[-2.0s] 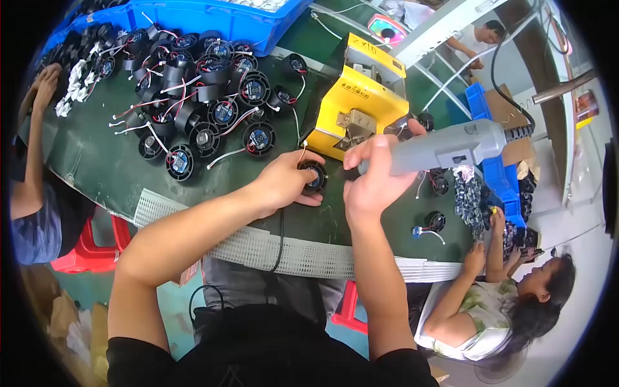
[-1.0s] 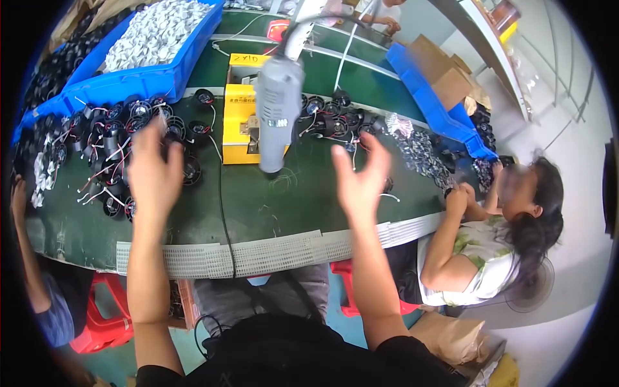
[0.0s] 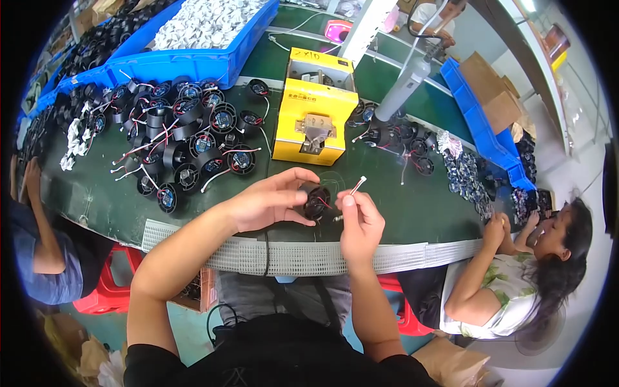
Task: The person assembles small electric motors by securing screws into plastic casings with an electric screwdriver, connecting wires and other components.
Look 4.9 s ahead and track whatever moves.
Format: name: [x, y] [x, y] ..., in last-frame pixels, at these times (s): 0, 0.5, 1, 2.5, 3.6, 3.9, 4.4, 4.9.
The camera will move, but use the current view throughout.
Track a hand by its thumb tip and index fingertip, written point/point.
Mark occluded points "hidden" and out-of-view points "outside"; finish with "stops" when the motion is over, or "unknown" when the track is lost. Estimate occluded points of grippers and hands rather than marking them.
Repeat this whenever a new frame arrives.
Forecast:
gray electric screwdriver: [403, 87] [403, 87] [403, 87] [414, 88] [353, 131] [357, 131] [392, 101] [392, 101]
black round motor casing with wires: [317, 202] [307, 205] [311, 194] [301, 194] [301, 192] [305, 190] hidden hidden
black round motor casing with wires: hidden hidden hidden hidden [375, 192] [375, 192] [393, 196] [320, 208]
left hand: [305, 194]/[321, 182] [301, 182]/[318, 181] [298, 173]/[315, 172] [298, 190]/[305, 178] [296, 183]/[300, 177] [301, 182]/[305, 175] [197, 116]/[156, 76] [319, 200]/[330, 193]
right hand: [346, 195]/[341, 200] [326, 197]/[330, 200] [342, 203]/[348, 190] [378, 97]/[399, 82] [311, 142]/[323, 125] [312, 146]/[326, 127] [379, 200]/[401, 183] [335, 200]/[342, 180]

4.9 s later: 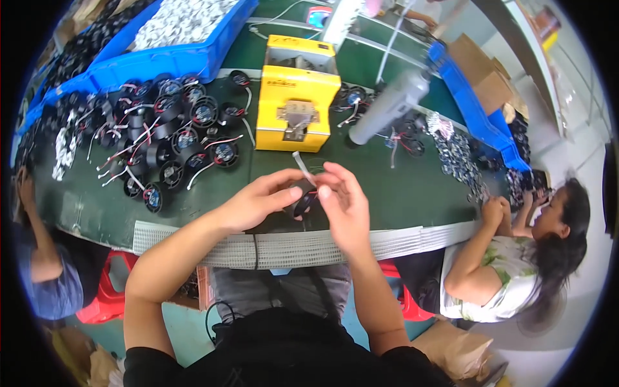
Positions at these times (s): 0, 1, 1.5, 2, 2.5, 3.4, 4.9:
gray electric screwdriver: [390, 106] [390, 106] [390, 106] [390, 106] [390, 106] [382, 66] [364, 69]
black round motor casing with wires: [303, 198] [275, 186] [278, 181] [276, 177] [287, 177] [277, 180] [219, 138]
left hand: [301, 190]/[313, 182] [270, 152]/[290, 173] [272, 153]/[294, 163] [274, 153]/[294, 158] [279, 164]/[299, 150] [283, 179]/[286, 168] [225, 150]/[224, 132]
right hand: [318, 189]/[325, 168] [299, 194]/[308, 198] [295, 189]/[295, 197] [302, 192]/[309, 178] [294, 184]/[299, 171] [330, 66]/[354, 51] [358, 116]/[354, 103]

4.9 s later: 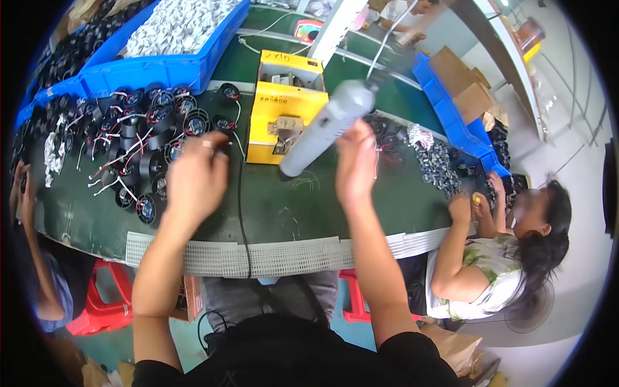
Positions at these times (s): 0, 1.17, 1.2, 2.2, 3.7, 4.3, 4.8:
gray electric screwdriver: [327, 128] [327, 128] [327, 128] [327, 128] [359, 91] [349, 86] [345, 142]
black round motor casing with wires: hidden [286, 207] [285, 211] [275, 197] [277, 200] [275, 196] [275, 193]
left hand: [221, 160]/[221, 142] [290, 204]/[292, 187] [286, 196]/[292, 191] [273, 166]/[291, 178] [281, 200]/[285, 185] [275, 190]/[282, 184] [273, 188]/[281, 182]
right hand: [350, 131]/[345, 118] [301, 209]/[296, 208] [304, 207]/[298, 208] [302, 206]/[307, 199] [328, 110]/[357, 98] [303, 98]/[325, 78] [293, 152]/[321, 121]

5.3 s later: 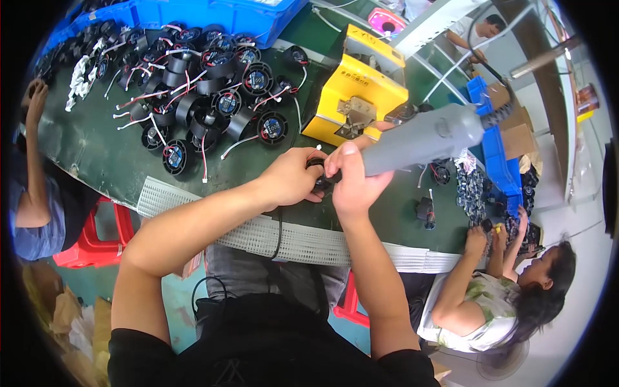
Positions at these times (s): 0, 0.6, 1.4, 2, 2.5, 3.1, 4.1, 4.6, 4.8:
gray electric screwdriver: [411, 143] [443, 111] [443, 111] [443, 111] [443, 111] [443, 111] [443, 111] [461, 108] [460, 100]
black round motor casing with wires: [425, 209] [418, 208] [334, 188] [332, 185] [339, 181] [335, 186] [326, 171] [326, 173] [321, 175]
left hand: [324, 167]/[331, 166] [315, 159]/[333, 126] [334, 167]/[341, 169] [330, 162]/[343, 170] [331, 170]/[352, 154] [336, 186]/[348, 164] [327, 170]/[336, 152] [332, 173]/[336, 157] [326, 174]/[329, 160]
right hand: [349, 143]/[376, 121] [402, 208]/[434, 193] [356, 197]/[355, 199] [354, 195]/[362, 183] [340, 187]/[346, 171] [340, 184]/[348, 170] [369, 182]/[362, 164] [407, 106]/[432, 96] [410, 83]/[433, 66]

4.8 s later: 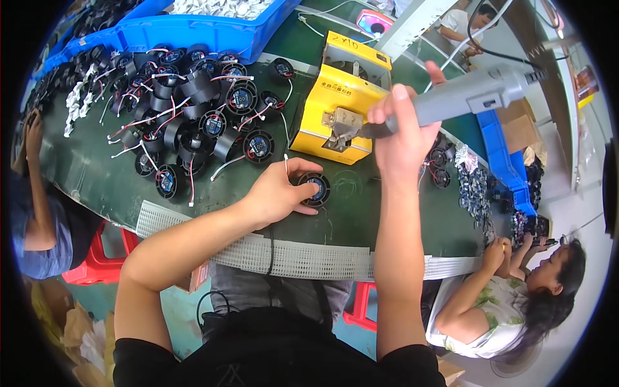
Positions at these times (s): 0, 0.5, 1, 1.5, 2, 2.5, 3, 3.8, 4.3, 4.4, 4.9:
gray electric screwdriver: [450, 102] [430, 107] [417, 149] [411, 153] [427, 96] stops
black round motor casing with wires: hidden hidden hidden hidden [430, 178] [350, 236] [328, 197] [321, 209] [323, 195] [324, 190] [319, 194]
left hand: [318, 187]/[321, 172] [316, 185]/[321, 175] [317, 183]/[321, 174] [317, 181]/[322, 174] [240, 127]/[266, 79] [351, 216]/[358, 214] [324, 220]/[344, 175] [322, 184]/[335, 186] [317, 176]/[332, 169] [315, 177]/[332, 161] [311, 191]/[343, 163]
right hand: [396, 87]/[422, 65] [372, 99]/[398, 84] [362, 142]/[392, 115] [344, 150]/[370, 128] [409, 171]/[434, 167] [349, 235]/[372, 201] [356, 220]/[352, 216] [331, 206]/[340, 205] [356, 209]/[362, 203] [345, 212]/[350, 201] [326, 194]/[345, 184]

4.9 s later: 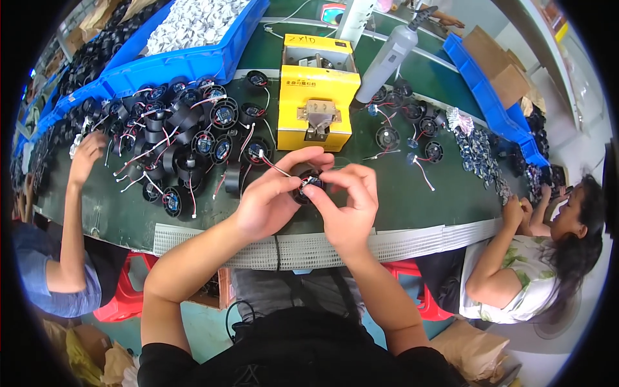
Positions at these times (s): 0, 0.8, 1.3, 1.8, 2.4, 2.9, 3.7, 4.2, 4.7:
gray electric screwdriver: [385, 65] [393, 61] [389, 101] [365, 114] [357, 112] [389, 71] stops
black round motor casing with wires: [387, 137] [387, 137] [387, 137] [387, 137] [387, 137] [387, 140] [321, 191] [316, 197] [314, 183]
left hand: [296, 181]/[323, 151] [304, 177]/[309, 166] [304, 174]/[310, 164] [304, 172]/[311, 163] [306, 171]/[314, 161] [237, 146]/[249, 103] [314, 187]/[329, 168] [313, 170]/[329, 171] [305, 171]/[321, 156]
right hand: [316, 183]/[331, 170] [340, 70]/[369, 44] [332, 111]/[357, 85] [317, 128]/[339, 101] [317, 131]/[332, 111] [381, 149]/[399, 124] [350, 194]/[344, 185] [323, 193]/[330, 196] [338, 186]/[333, 175]

